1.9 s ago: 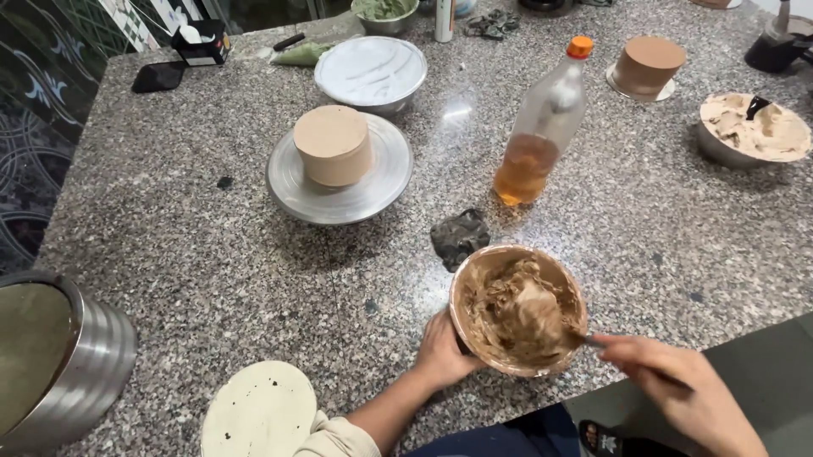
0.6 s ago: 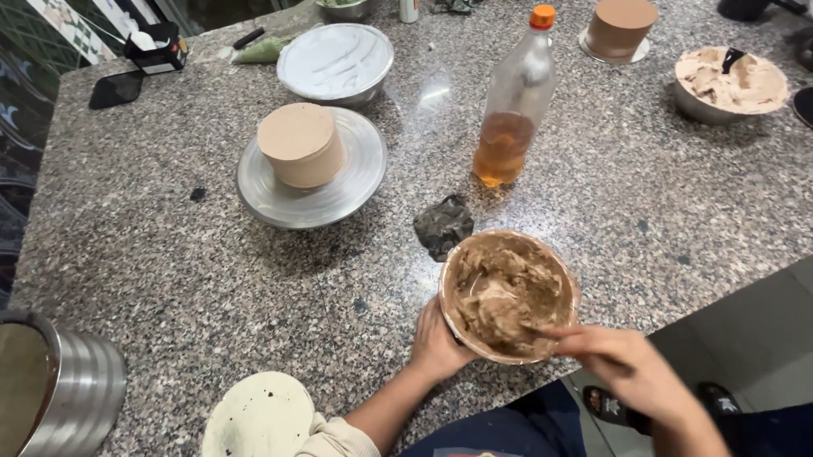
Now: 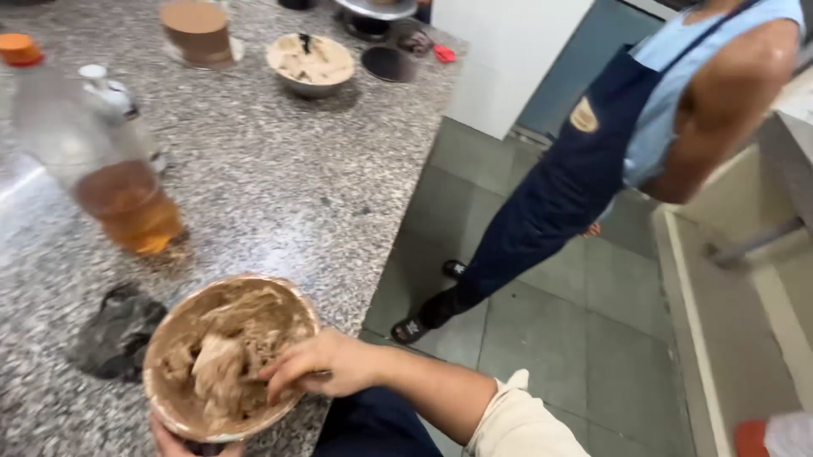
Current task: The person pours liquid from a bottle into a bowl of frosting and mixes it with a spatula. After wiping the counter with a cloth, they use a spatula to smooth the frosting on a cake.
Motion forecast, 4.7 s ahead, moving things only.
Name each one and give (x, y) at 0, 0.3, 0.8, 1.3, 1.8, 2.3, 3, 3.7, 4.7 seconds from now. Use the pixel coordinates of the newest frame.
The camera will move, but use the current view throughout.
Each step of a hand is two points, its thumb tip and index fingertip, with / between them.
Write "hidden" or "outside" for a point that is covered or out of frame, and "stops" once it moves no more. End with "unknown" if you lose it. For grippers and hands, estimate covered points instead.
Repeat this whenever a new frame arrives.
steel bowl of brown frosting: (231, 358) (233, 384) (237, 372) (226, 375) (220, 366) (246, 376) (269, 355) (264, 343) (278, 359)
long metal icing spatula: (254, 376) (278, 363) (258, 398) (253, 372) (262, 347) (305, 381) (298, 402) (295, 381) (315, 360)
left hand: (262, 415)/(238, 388) outside/(216, 425) (256, 437)/(187, 420) (252, 433)/(173, 421) (231, 448)/(194, 417) (251, 439)/(216, 423) (293, 425)/(216, 385) (286, 400)/(208, 374) (285, 445)/(196, 413)
right hand: (302, 388)/(274, 394) (322, 361)/(298, 369) (305, 398)/(279, 408) (293, 386)/(268, 390) (293, 366)/(268, 365) (335, 378)/(313, 383) (329, 396)/(312, 399) (322, 376)/(309, 378) (342, 357)/(327, 359)

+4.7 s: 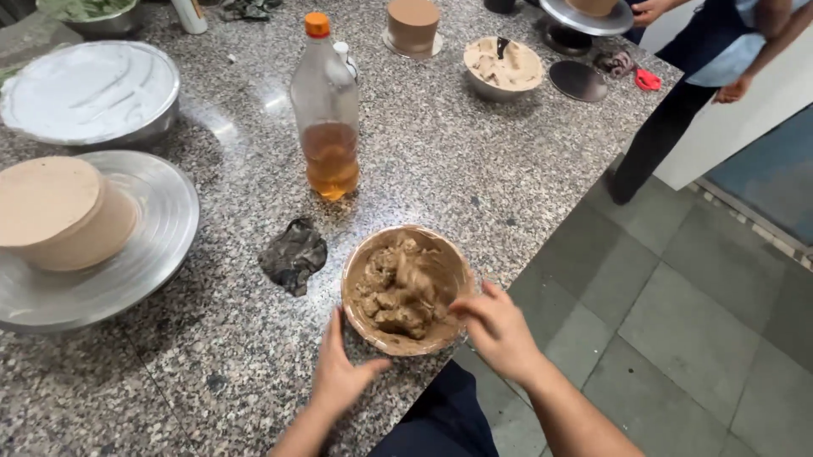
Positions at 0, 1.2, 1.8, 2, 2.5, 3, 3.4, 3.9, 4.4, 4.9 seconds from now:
steel bowl of brown frosting: (406, 291) (430, 283) (444, 272) (436, 281) (435, 264) (415, 277) (431, 281) (421, 279) (432, 281) (434, 269)
long metal icing spatula: (445, 306) (432, 351) (494, 286) (424, 336) (481, 292) (415, 340) (471, 305) (421, 343) (473, 320) (477, 294)
left hand: (390, 362)/(334, 303) (414, 341)/(359, 279) (424, 368)/(375, 291) (418, 339)/(371, 276) (416, 359)/(370, 282) (404, 344)/(382, 299) (421, 374)/(373, 298) (417, 339)/(370, 287) (415, 356)/(370, 292) (428, 366)/(378, 291)
right hand: (469, 315)/(455, 310) (463, 364)/(448, 359) (515, 306)/(505, 303) (456, 378)/(446, 371) (500, 321)/(489, 314) (451, 368)/(440, 362) (470, 353)/(460, 345) (454, 373)/(444, 368) (486, 338)/(472, 323) (506, 302)/(494, 298)

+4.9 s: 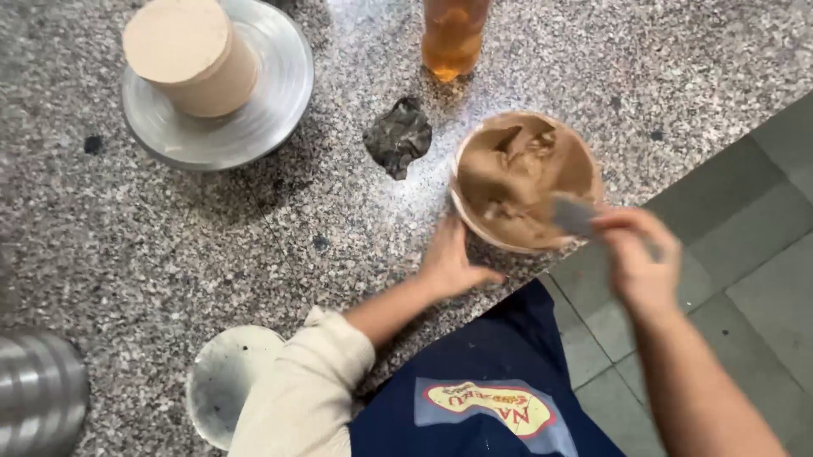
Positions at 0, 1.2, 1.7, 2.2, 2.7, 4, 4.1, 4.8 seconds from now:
steel bowl of brown frosting: (527, 182) (522, 190) (525, 176) (532, 198) (494, 162) (492, 159) (494, 156) (487, 155)
long metal icing spatula: (574, 216) (559, 227) (563, 220) (554, 229) (583, 201) (539, 179) (535, 188) (574, 276)
left hand: (501, 280)/(462, 197) (494, 255)/(466, 202) (446, 197)/(462, 205) (465, 209)/(468, 216) (432, 178)/(440, 185) stops
right hand: (608, 229)/(594, 222) (593, 248)/(583, 244) (594, 261)/(599, 234) (573, 278)/(575, 258) (627, 264)/(619, 255) (570, 239)/(566, 206) (562, 250)/(559, 218) (613, 323)/(604, 307)

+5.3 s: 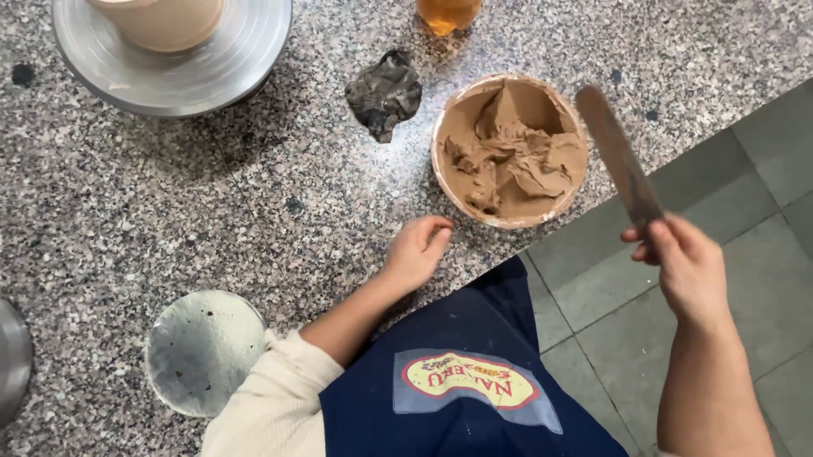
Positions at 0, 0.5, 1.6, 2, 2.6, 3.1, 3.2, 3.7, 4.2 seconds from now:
long metal icing spatula: (622, 165) (522, 160) (551, 117) (613, 125) (529, 126) (552, 98) (519, 131) (606, 107) (585, 111)
left hand: (445, 231)/(446, 225) (427, 232)/(428, 221) (437, 213)/(446, 197) (442, 225)/(449, 213) (392, 213)/(392, 198) (390, 213)/(389, 198) (390, 212)/(389, 197) (394, 213)/(393, 200) (396, 214)/(393, 203)
right hand: (653, 226)/(643, 214) (569, 192)/(561, 165) (586, 156)/(587, 127) (629, 170)/(639, 142) (563, 166)/(559, 136) (605, 116)/(593, 90) (572, 135)/(554, 110) (653, 135)/(651, 110) (629, 144)/(621, 117)

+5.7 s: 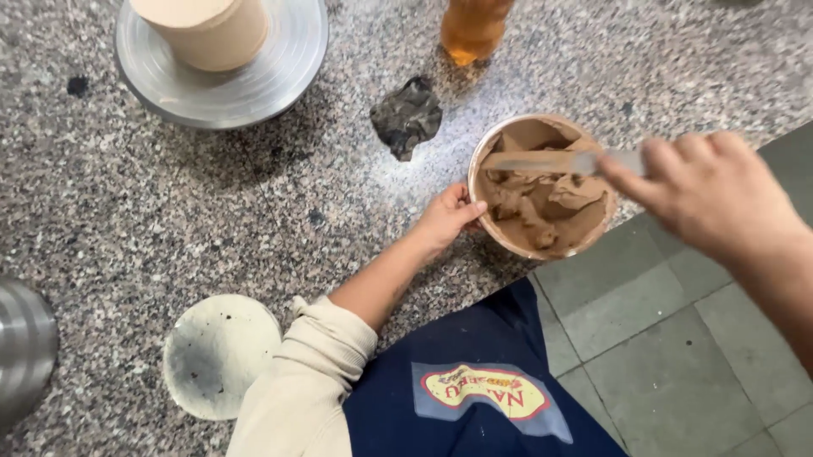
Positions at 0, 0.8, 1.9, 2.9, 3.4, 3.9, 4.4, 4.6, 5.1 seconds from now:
steel bowl of brown frosting: (542, 187) (507, 181) (520, 192) (487, 193) stops
long metal icing spatula: (565, 163) (509, 224) (587, 228) (524, 222) (583, 167) (572, 156) (537, 161) (575, 177) (549, 190)
left hand: (484, 203)/(484, 199) (483, 253)/(492, 249) (461, 215)/(472, 194) (411, 241)/(409, 226) (420, 238)/(418, 223) (419, 236)/(419, 227) (405, 227)/(409, 219) (396, 226)/(399, 216) (396, 228)/(398, 217)
right hand: (671, 187)/(609, 156) (551, 258)/(535, 249) (641, 259)/(618, 227) (593, 270)/(574, 236) (615, 214)/(618, 195) (642, 177)/(628, 163) (612, 150)/(594, 138) (624, 163)/(601, 157) (628, 182)/(608, 173)

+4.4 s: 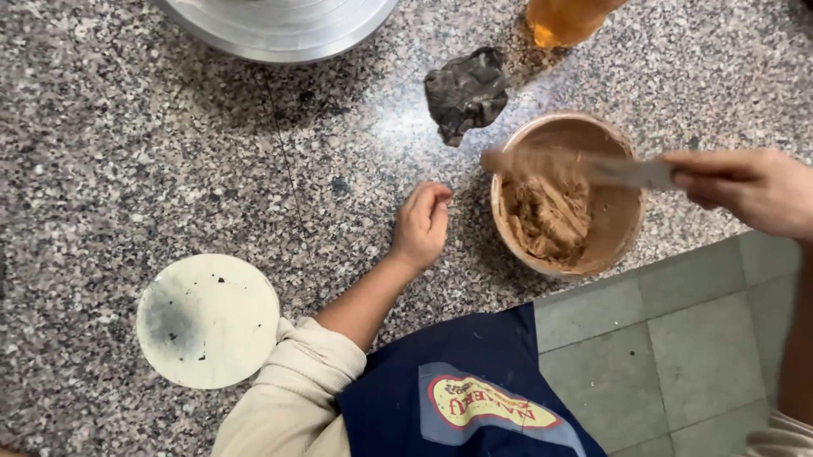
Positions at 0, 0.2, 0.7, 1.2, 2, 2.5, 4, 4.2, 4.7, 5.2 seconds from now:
steel bowl of brown frosting: (568, 194) (568, 194) (568, 194) (568, 194) (568, 194) (568, 194) (568, 194) (568, 194) (546, 234) (532, 231)
long metal icing spatula: (597, 169) (631, 196) (591, 198) (619, 68) (617, 184) (594, 208) (605, 259) (570, 268) (515, 300) (537, 291)
left hand: (440, 202)/(446, 194) (431, 199)/(436, 188) (427, 198)/(432, 187) (427, 203)/(432, 189) (426, 199)/(429, 181) (439, 228)/(458, 194) (418, 138)/(408, 132) (439, 222)/(427, 181) (500, 269)/(504, 195) (488, 282)/(481, 200)
right hand: (686, 183)/(668, 162) (691, 198)/(666, 183) (678, 215)/(659, 199) (659, 79)/(649, 70) (688, 200)/(671, 179) (643, 240)/(641, 226) (611, 283)/(634, 266) (576, 285)/(580, 267) (536, 335)/(529, 312) (565, 318)/(559, 308)

